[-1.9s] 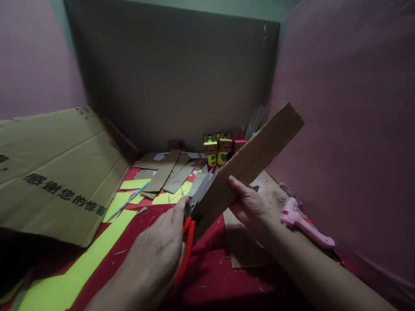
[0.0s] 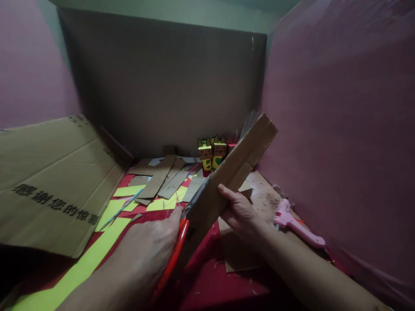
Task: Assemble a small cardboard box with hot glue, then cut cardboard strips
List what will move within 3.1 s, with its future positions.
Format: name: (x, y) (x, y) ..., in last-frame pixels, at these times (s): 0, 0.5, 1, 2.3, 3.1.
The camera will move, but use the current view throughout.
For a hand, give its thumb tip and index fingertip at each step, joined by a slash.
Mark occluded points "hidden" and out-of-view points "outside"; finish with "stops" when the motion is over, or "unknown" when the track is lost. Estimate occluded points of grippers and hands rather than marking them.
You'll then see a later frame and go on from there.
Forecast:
red-handled scissors: (185, 217) (167, 189) (189, 178) (177, 181) (165, 180)
long printed cardboard strip: (224, 183) (209, 205) (210, 204) (201, 210) (194, 204)
left hand: (189, 248)/(192, 224) (178, 198)/(178, 196) (204, 191)/(197, 177) (193, 192)/(193, 180) (181, 181)/(177, 180)
right hand: (219, 186)/(217, 181) (216, 187)/(214, 184) (207, 200)/(199, 194) (201, 213)/(194, 207) (201, 225)/(195, 219)

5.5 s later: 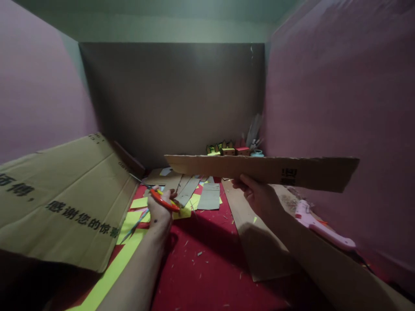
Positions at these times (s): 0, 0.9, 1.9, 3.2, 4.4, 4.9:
red-handled scissors: hidden (202, 191) (186, 185) (187, 190) (194, 233) (208, 232)
long printed cardboard strip: (256, 170) (265, 200) (282, 188) (220, 204) (254, 170) (260, 166)
right hand: (240, 176)/(241, 177) (246, 176)/(252, 184) (235, 203)/(242, 201) (222, 230)/(212, 209) (240, 192)/(242, 185) (238, 195)/(241, 186)

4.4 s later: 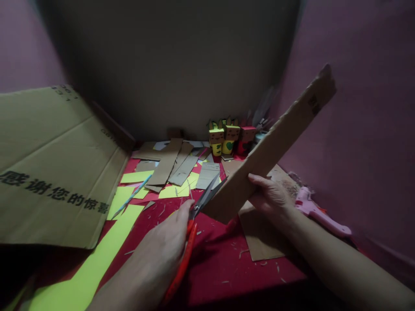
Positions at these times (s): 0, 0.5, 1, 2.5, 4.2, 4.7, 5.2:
red-handled scissors: (193, 215) (208, 214) (207, 215) (205, 223) hidden (189, 235) (194, 234)
long printed cardboard strip: (267, 153) (276, 149) (270, 154) (260, 163) (260, 162) (262, 161) (256, 166)
left hand: (185, 229)/(194, 202) (198, 228)/(203, 198) (190, 227)/(202, 202) (201, 240)/(209, 218) unknown
right hand: (248, 176)/(249, 168) (246, 180)/(249, 169) (246, 182)/(247, 172) (244, 185)/(245, 176) (245, 180)/(247, 172) stops

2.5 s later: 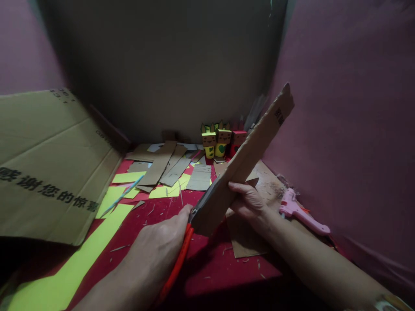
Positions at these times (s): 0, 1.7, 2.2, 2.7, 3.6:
red-handled scissors: (191, 221) hidden (174, 232) (178, 232) (177, 221)

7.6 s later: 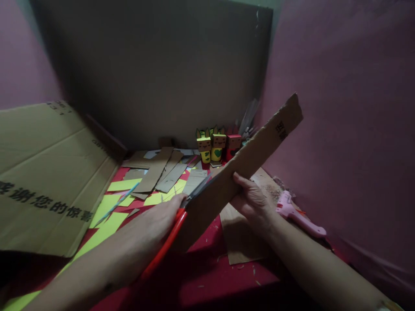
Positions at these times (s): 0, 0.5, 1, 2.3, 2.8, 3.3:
long printed cardboard strip: (238, 170) (236, 173) (236, 173) (234, 176) stops

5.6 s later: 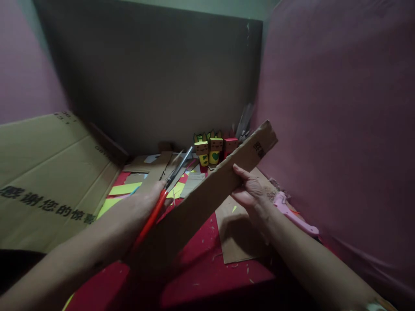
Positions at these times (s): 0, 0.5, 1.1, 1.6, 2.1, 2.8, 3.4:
red-handled scissors: hidden hidden (183, 233) (182, 238) (174, 219) (190, 225) (189, 226)
long printed cardboard strip: (211, 194) (207, 212) (215, 214) (215, 215) (211, 219) (217, 215) (218, 216)
right hand: (231, 166)/(234, 162) (227, 181)/(230, 177) (229, 187)/(231, 182) (229, 190)/(229, 186) stops

